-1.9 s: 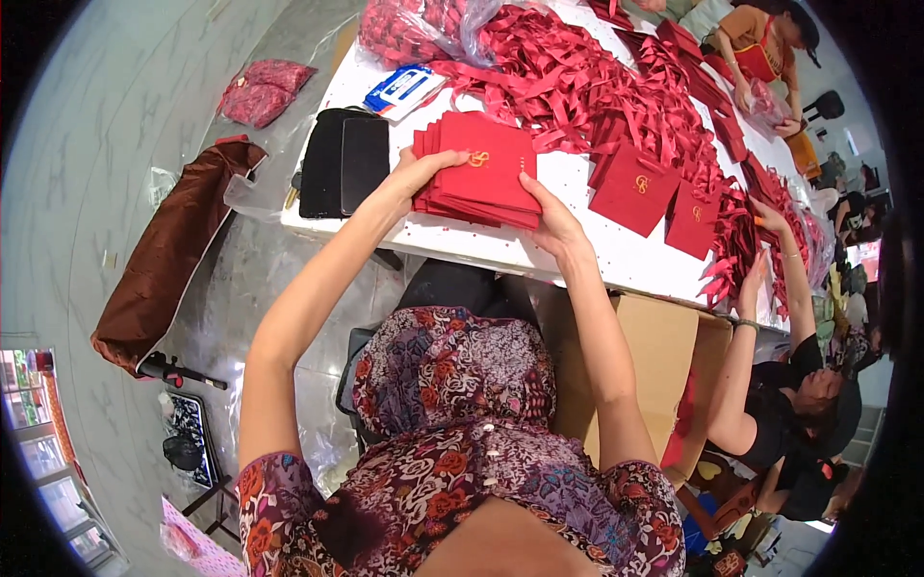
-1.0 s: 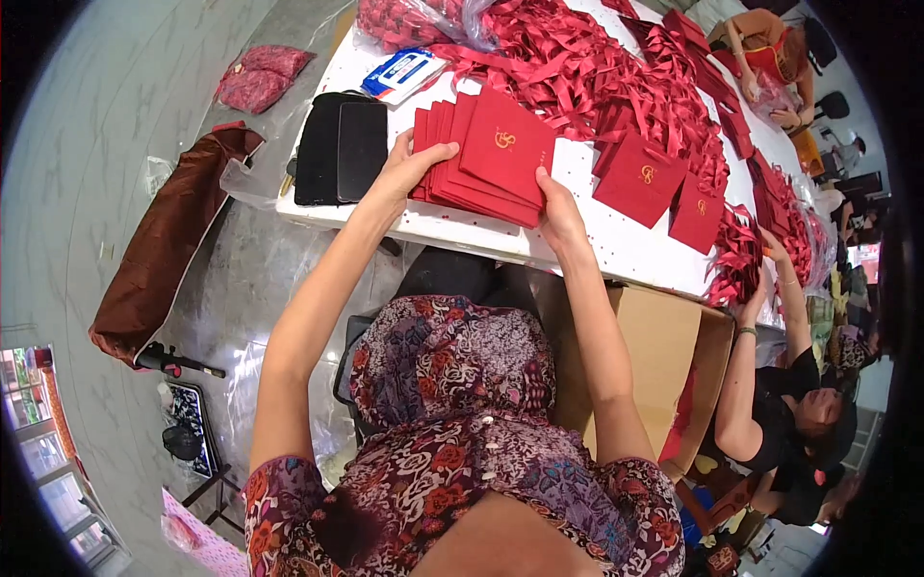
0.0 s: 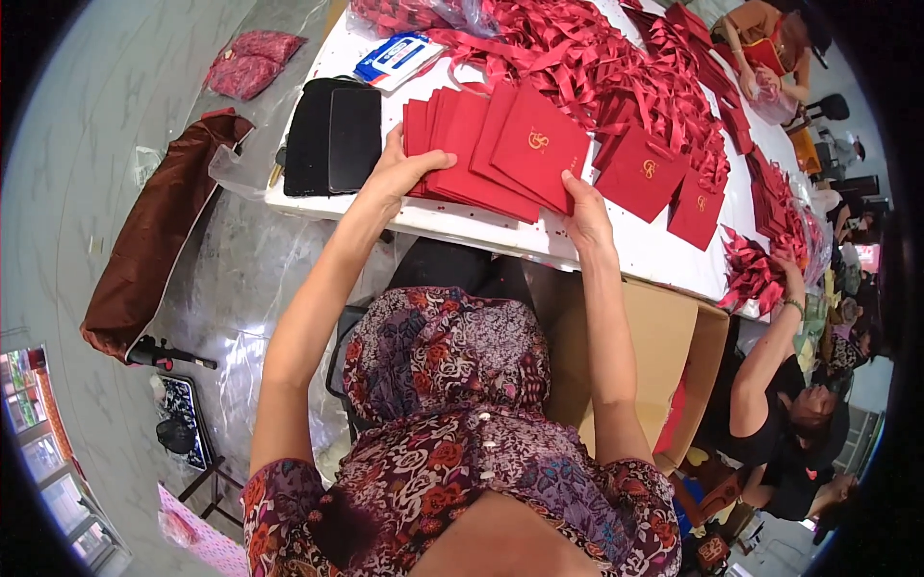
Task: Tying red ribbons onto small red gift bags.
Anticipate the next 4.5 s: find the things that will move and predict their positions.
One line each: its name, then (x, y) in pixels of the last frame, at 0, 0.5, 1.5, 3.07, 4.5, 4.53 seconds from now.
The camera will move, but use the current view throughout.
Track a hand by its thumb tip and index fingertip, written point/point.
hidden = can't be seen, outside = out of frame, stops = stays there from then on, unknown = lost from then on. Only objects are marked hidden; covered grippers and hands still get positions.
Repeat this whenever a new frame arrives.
large stack of red gift bags: (488, 150) (470, 153) (454, 161) (456, 80) (447, 77) (447, 77)
left hand: (460, 158)/(416, 126) (434, 161)/(398, 137) (438, 151)/(418, 140) (452, 68)/(422, 29) (503, 246)/(513, 207) (504, 236)/(511, 197)
right hand: (565, 170)/(555, 168) (511, 181)/(511, 163) (503, 163)/(501, 157) (546, 133)/(555, 123) (662, 262)/(655, 259) (649, 257)/(644, 253)

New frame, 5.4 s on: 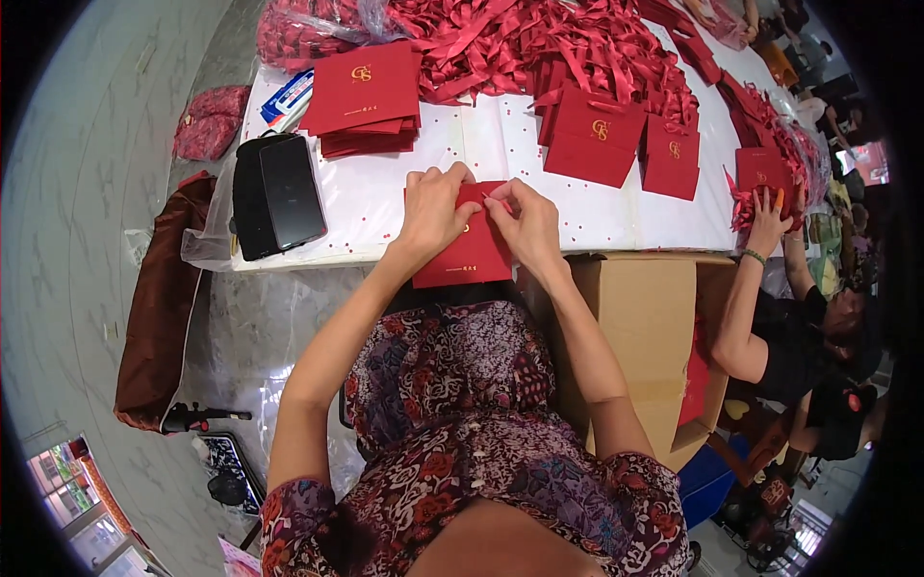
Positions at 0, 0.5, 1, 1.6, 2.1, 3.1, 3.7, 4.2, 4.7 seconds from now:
red gift bag with gold logo: (462, 237) (462, 238) (459, 249) (450, 237) (453, 226) (469, 209) (473, 210) stops
red satin ribbon: (492, 206) (493, 213) (482, 212) (498, 230) (494, 226) (500, 217) (504, 207) (504, 191) (510, 186)
left hand: (477, 207)/(467, 185) (474, 206)/(479, 192) (470, 213)/(472, 197) (467, 215)/(472, 200) (482, 207)/(491, 198) (482, 164)/(476, 154) (465, 226)/(464, 224) (459, 217)/(458, 202) (448, 233)/(431, 198)
right hand: (492, 200)/(501, 198) (492, 207)/(499, 204) (483, 213)/(490, 203) (498, 193)/(501, 189) (491, 200)/(485, 202) (518, 196)/(522, 210) (536, 193)/(542, 200) (468, 232)/(469, 217) (495, 218)/(499, 211)

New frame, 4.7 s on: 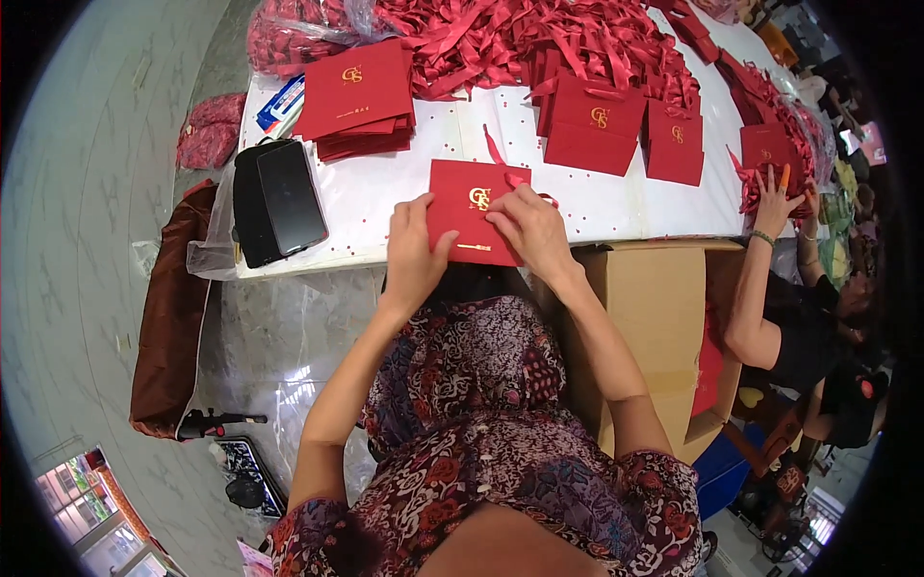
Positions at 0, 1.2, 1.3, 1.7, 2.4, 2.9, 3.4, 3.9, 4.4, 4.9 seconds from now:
red gift bag with gold logo: (476, 212) (503, 222) (506, 218) (498, 223) (496, 231) (484, 245) (483, 250) (477, 246) stops
red satin ribbon: (511, 180) (532, 190) (530, 183) (494, 167) (495, 172) (505, 249) (475, 180) (488, 211) (486, 183) (478, 173)
left hand: (450, 231)/(431, 196) (459, 189)/(456, 183) (462, 189)/(459, 183) (459, 196)/(456, 191) (454, 197)/(451, 193) (468, 205)/(464, 198) (466, 204)/(457, 201) (458, 176)/(441, 173) (467, 170)/(463, 167) (471, 177)/(469, 172)
right hand: (497, 213)/(501, 206) (477, 198)/(488, 200) (478, 196)/(489, 198) (469, 200)/(486, 202) (465, 206)/(471, 199) (477, 188)/(477, 193) (476, 149)/(483, 154) (488, 162)/(500, 163) (479, 159)/(476, 157) (479, 167)/(479, 163)

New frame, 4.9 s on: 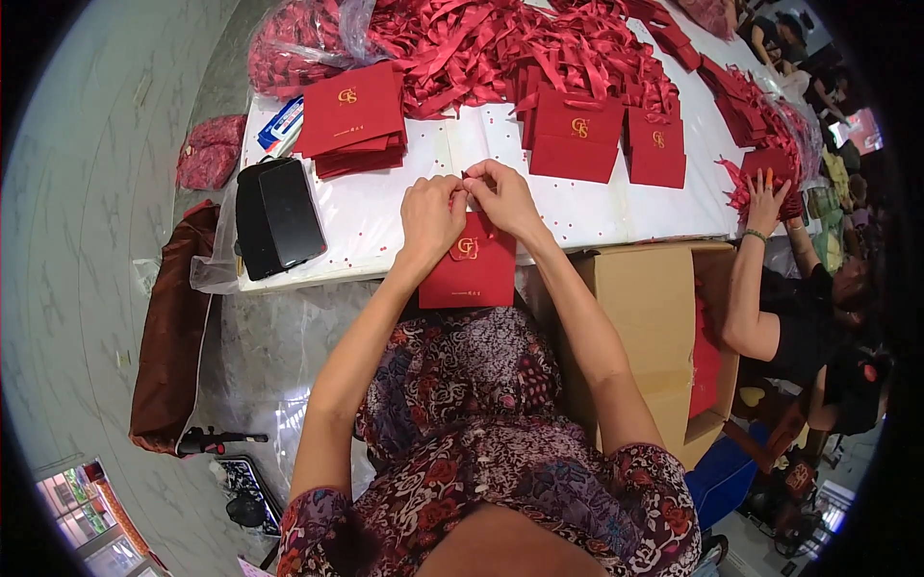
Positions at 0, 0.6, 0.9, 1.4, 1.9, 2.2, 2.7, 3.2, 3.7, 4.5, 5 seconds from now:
red gift bag with gold logo: (466, 260) (455, 215) (459, 232) (470, 191) (485, 196) stops
red satin ribbon: (466, 185) (497, 172) (513, 162) (481, 120) stops
small bunch of red gift bags: hidden hidden hidden hidden hidden hidden hidden (250, 113) (270, 182) (324, 246) (331, 231)
left hand: (461, 190)/(460, 187) (433, 239)/(433, 214) (452, 265)/(451, 245) (457, 233)/(468, 189) (394, 191)/(383, 157) (368, 159)/(360, 114) (351, 120)/(356, 97) (208, 143)/(216, 131) (229, 199)/(239, 180) (309, 266)/(314, 251) (333, 276)/(323, 247)
right hand: (469, 181)/(469, 178) (511, 146)/(505, 148) (515, 132)/(507, 133) (542, 140)/(543, 130) (499, 191)/(499, 181) (445, 193)/(445, 184) (441, 208)/(439, 201) (373, 488)/(372, 466) (419, 564)/(412, 534) (436, 211)/(422, 234) (437, 224)/(427, 218)

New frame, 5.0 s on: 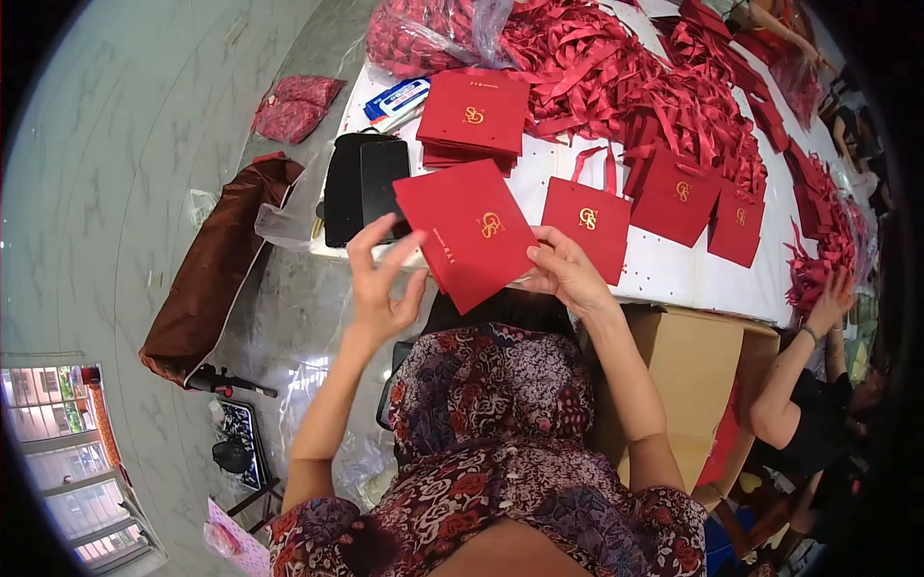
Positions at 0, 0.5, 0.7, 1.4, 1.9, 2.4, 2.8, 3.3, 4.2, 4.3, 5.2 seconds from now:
small bunch of red gift bags: (466, 234) (461, 223) (465, 210) (459, 201) (459, 201) (459, 201) (472, 233) (455, 227) (458, 259) (456, 265) (377, 126)
red gift bag with gold logo: (474, 111) (474, 111) (474, 109) (491, 104) (477, 277) (408, 222) (469, 230) (465, 233) hidden hidden hidden
left hand: (418, 268)/(419, 238) (435, 270)/(409, 239) (436, 267)/(414, 237) (423, 263)/(411, 237) (437, 235)/(452, 222) (398, 251)/(387, 235) (450, 288)/(450, 272) (445, 278)/(430, 260) (443, 295)/(429, 281) (442, 295)/(428, 281) (340, 187)/(350, 178)
right hand: (530, 244)/(519, 235) (531, 188)/(536, 172) (515, 156)/(518, 135) (567, 146)/(564, 127) (554, 222)/(545, 207) (549, 237)/(543, 231) (514, 255)/(520, 231) (509, 265)/(513, 237) (513, 256)/(521, 230) (515, 255)/(524, 230) (520, 156)/(534, 152)

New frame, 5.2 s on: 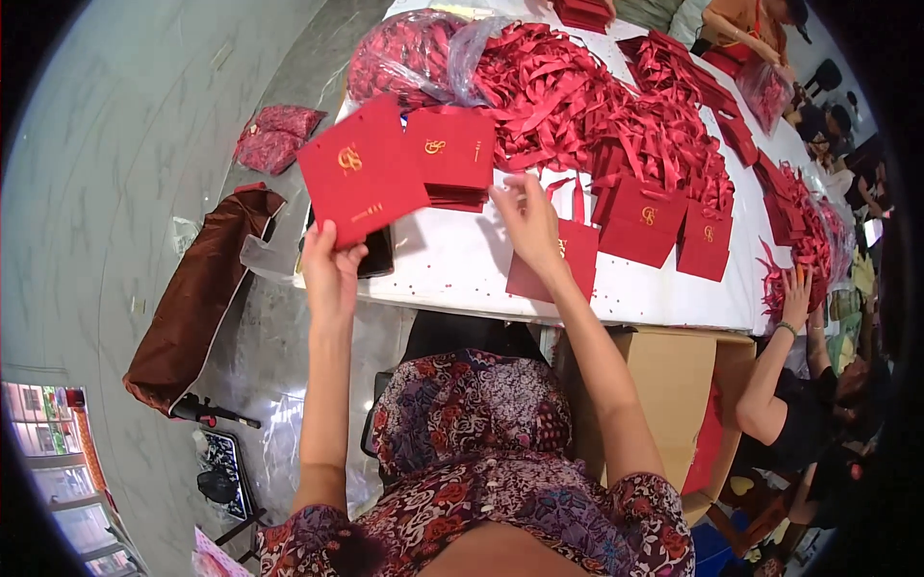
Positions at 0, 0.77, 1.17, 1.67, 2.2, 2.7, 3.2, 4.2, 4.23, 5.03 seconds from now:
small bunch of red gift bags: (362, 170) (419, 129) (423, 144) (337, 162) (312, 174) (318, 173) (319, 168) (428, 133) (425, 131) (430, 251)
red gift bag with gold logo: hidden hidden hidden (447, 148) (454, 143) (484, 125) (484, 127) hidden hidden hidden
left hand: (326, 223)/(335, 214) (404, 173)/(406, 163) (415, 196)/(419, 190) (338, 200)/(342, 187) (322, 202)/(328, 189) (331, 200)/(335, 186) (332, 198)/(336, 189) (402, 148)/(410, 139) (400, 147)/(407, 138) (408, 267)/(397, 244)
right hand: (493, 193)/(507, 188) (477, 152)/(480, 158) (441, 193)/(448, 190) (480, 160)/(502, 163) (492, 150)/(495, 169) (514, 139)/(515, 152) (520, 137)/(516, 152) (489, 137)/(493, 176) (488, 138)/(492, 176) (476, 235)/(491, 206)

